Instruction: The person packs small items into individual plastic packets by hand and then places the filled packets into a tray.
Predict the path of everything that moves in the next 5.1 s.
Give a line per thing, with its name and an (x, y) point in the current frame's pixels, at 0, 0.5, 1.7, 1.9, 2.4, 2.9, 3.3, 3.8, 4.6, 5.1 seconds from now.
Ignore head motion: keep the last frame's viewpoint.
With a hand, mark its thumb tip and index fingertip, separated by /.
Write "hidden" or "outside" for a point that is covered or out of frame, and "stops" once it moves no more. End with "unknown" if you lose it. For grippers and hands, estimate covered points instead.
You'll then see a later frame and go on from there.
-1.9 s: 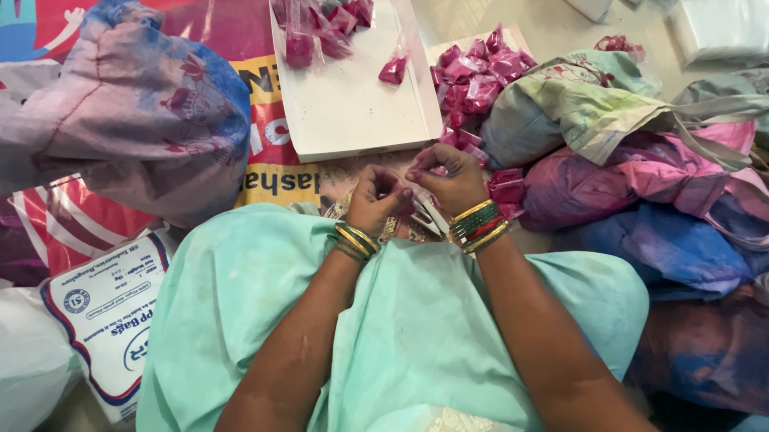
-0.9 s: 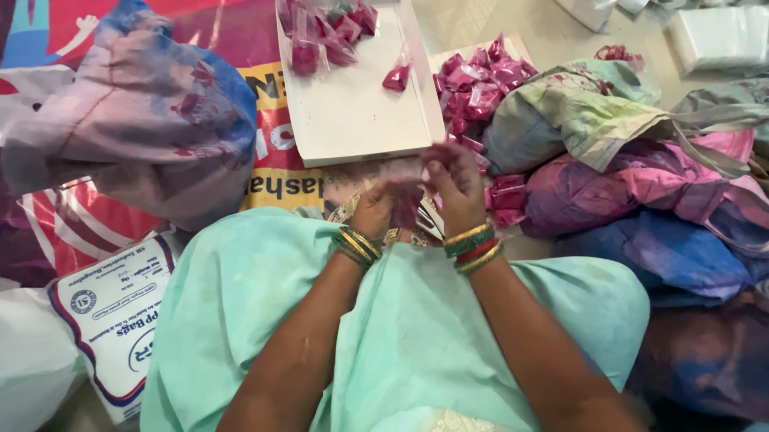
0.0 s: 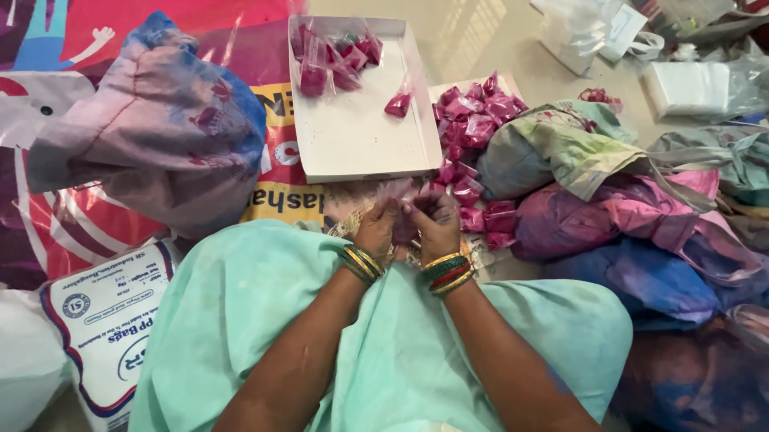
small clear packet of magenta powder: (404, 216) (406, 222) (401, 215) (402, 218) (402, 225) (399, 213) (402, 212) (411, 237) (408, 233) (405, 228)
left hand: (391, 200)/(405, 188) (397, 201)/(405, 202) (397, 200)/(390, 175) (393, 199)/(390, 175) (395, 201)/(398, 201) (393, 201)/(398, 202) (401, 203)/(409, 202) (408, 209)/(412, 206) (408, 207)/(413, 206) (404, 206)/(406, 203)

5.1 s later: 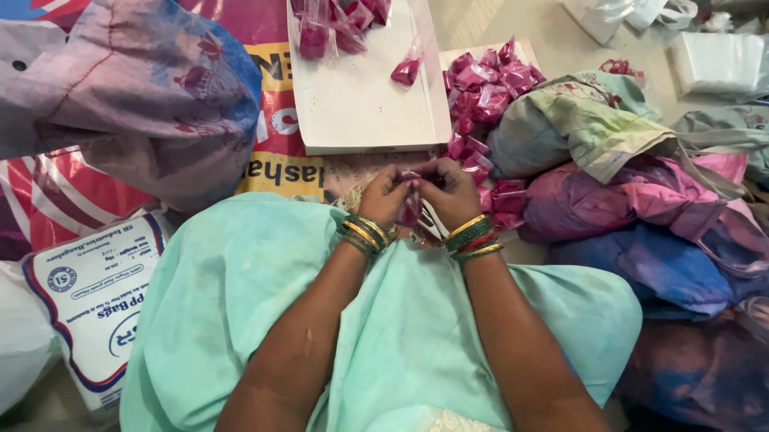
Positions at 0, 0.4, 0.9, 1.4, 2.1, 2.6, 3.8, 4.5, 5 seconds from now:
small clear packet of magenta powder: (410, 205) (409, 203) (407, 197) (412, 189) (411, 198) (408, 199) (416, 214) (410, 227) (389, 212)
left hand: (410, 181)/(412, 178) (405, 178)/(411, 180) (402, 174)/(408, 176) (409, 172)/(409, 169) (405, 181)/(406, 170) (404, 180)/(410, 185) (411, 203)/(406, 197) (404, 211)/(403, 211) (382, 203)/(378, 200)
right hand: (416, 182)/(416, 172) (420, 183)/(420, 177) (423, 187)/(414, 178) (420, 177)/(424, 169) (422, 186)/(421, 182) (422, 191)/(419, 186) (420, 202)/(427, 201) (415, 212)/(416, 209) (414, 220)/(431, 200)

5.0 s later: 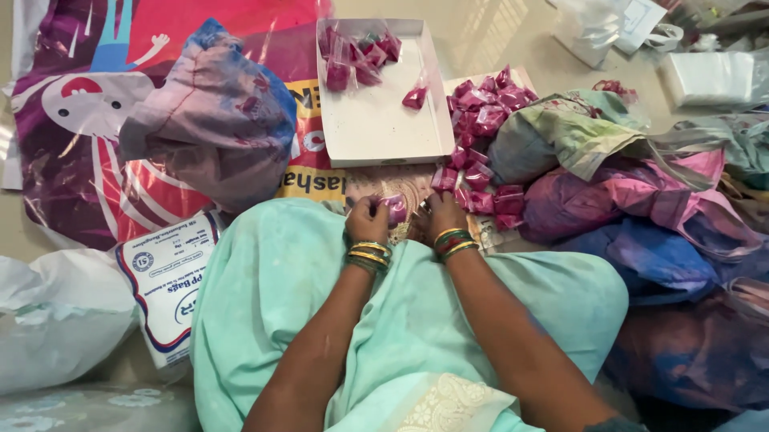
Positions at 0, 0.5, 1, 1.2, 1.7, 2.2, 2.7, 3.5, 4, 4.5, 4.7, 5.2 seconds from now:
small clear packet of magenta powder: (392, 210) (387, 206) (387, 200) (387, 200) (387, 201) (399, 204) (408, 208) (411, 213) (410, 210) (411, 210) (411, 210) (407, 216)
small metal stapler: (424, 210) (439, 189) (461, 192) (445, 192) (440, 194) (432, 196) (423, 202) (423, 205) (423, 206) (421, 206) stops
left hand: (386, 202)/(382, 200) (377, 200)/(376, 196) (378, 194)/(375, 191) (378, 195)/(376, 190) (378, 195)/(375, 190) (393, 199)/(393, 193) (405, 211)/(408, 200) (405, 215)/(411, 203) (405, 215)/(412, 204) (408, 217)/(413, 208) (410, 216)/(413, 207) (407, 222)/(407, 193)
right hand: (416, 219)/(431, 201) (453, 183)/(444, 170) (490, 185)/(456, 163) (463, 188)/(439, 171) (457, 189)/(442, 180) (425, 211)/(431, 176) (427, 216)/(423, 184) (427, 215)/(421, 192) (428, 217)/(422, 195) (428, 220)/(420, 197) (427, 216)/(420, 197) (424, 212)/(417, 200)

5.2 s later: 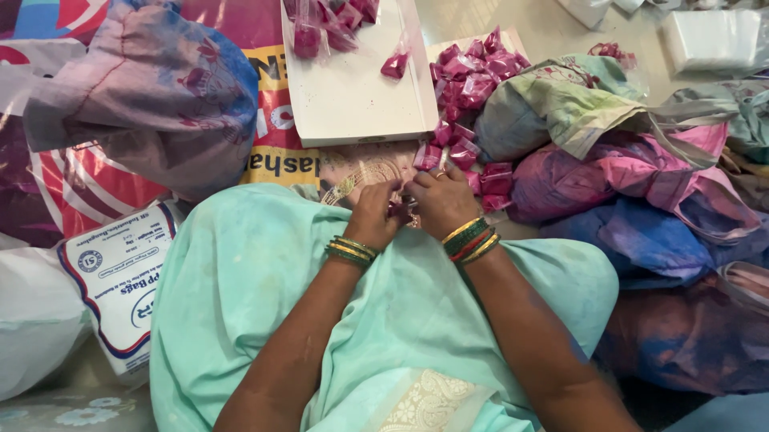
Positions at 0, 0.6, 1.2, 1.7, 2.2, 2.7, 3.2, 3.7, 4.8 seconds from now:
small clear packet of magenta powder: (398, 208) (397, 207) (398, 207) (399, 204) (399, 203) (400, 202) (397, 201) (398, 207) (361, 200)
left hand: (399, 214)/(398, 183) (390, 212)/(393, 196) (393, 206)/(394, 199) (394, 205)/(393, 197) (396, 205)/(396, 195) (396, 205)/(394, 196) (391, 208)/(395, 189) (396, 205)/(393, 199) (350, 188)/(348, 189)

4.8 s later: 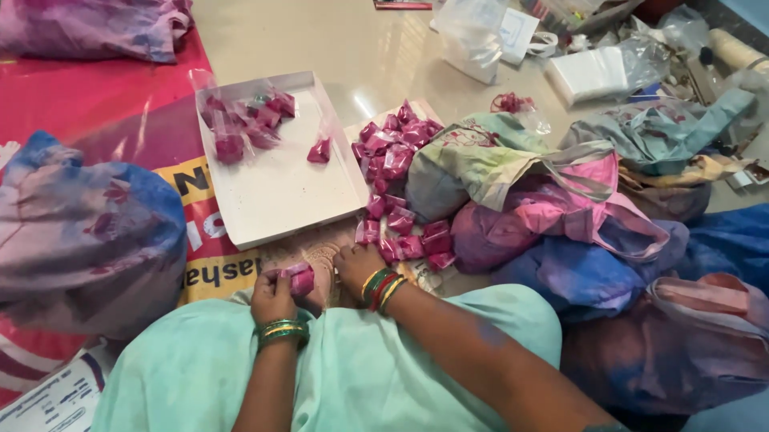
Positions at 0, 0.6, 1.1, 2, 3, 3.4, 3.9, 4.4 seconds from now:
left hand: (284, 272)/(283, 273) (282, 279)/(280, 278) (289, 289)/(286, 290) (289, 290)/(287, 293) (288, 286)/(284, 291) (290, 287)/(286, 291) (294, 277)/(295, 279) (292, 276)/(291, 276)
right hand: (345, 270)/(341, 260) (343, 270)/(341, 264) (343, 277)/(336, 262) (341, 284)/(334, 266) (341, 283)/(333, 268) (340, 284)/(334, 268) (340, 281)/(328, 265) (338, 285)/(323, 262)

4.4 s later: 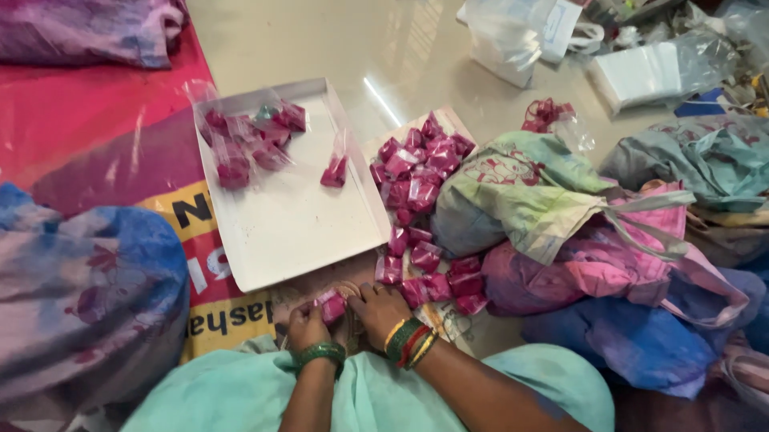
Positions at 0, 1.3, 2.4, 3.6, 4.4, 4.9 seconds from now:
small clear packet of magenta powder: (330, 307) (303, 297) (322, 289) stops
left hand: (316, 304)/(314, 302) (306, 308)/(277, 294) (387, 396)/(374, 381) (382, 369)/(370, 378) (388, 359)/(371, 366) (394, 365)/(377, 371)
right hand: (368, 325)/(352, 300) (350, 377)/(353, 376) (361, 357)/(349, 349) (397, 272)/(408, 223) (511, 271)/(487, 256) unknown

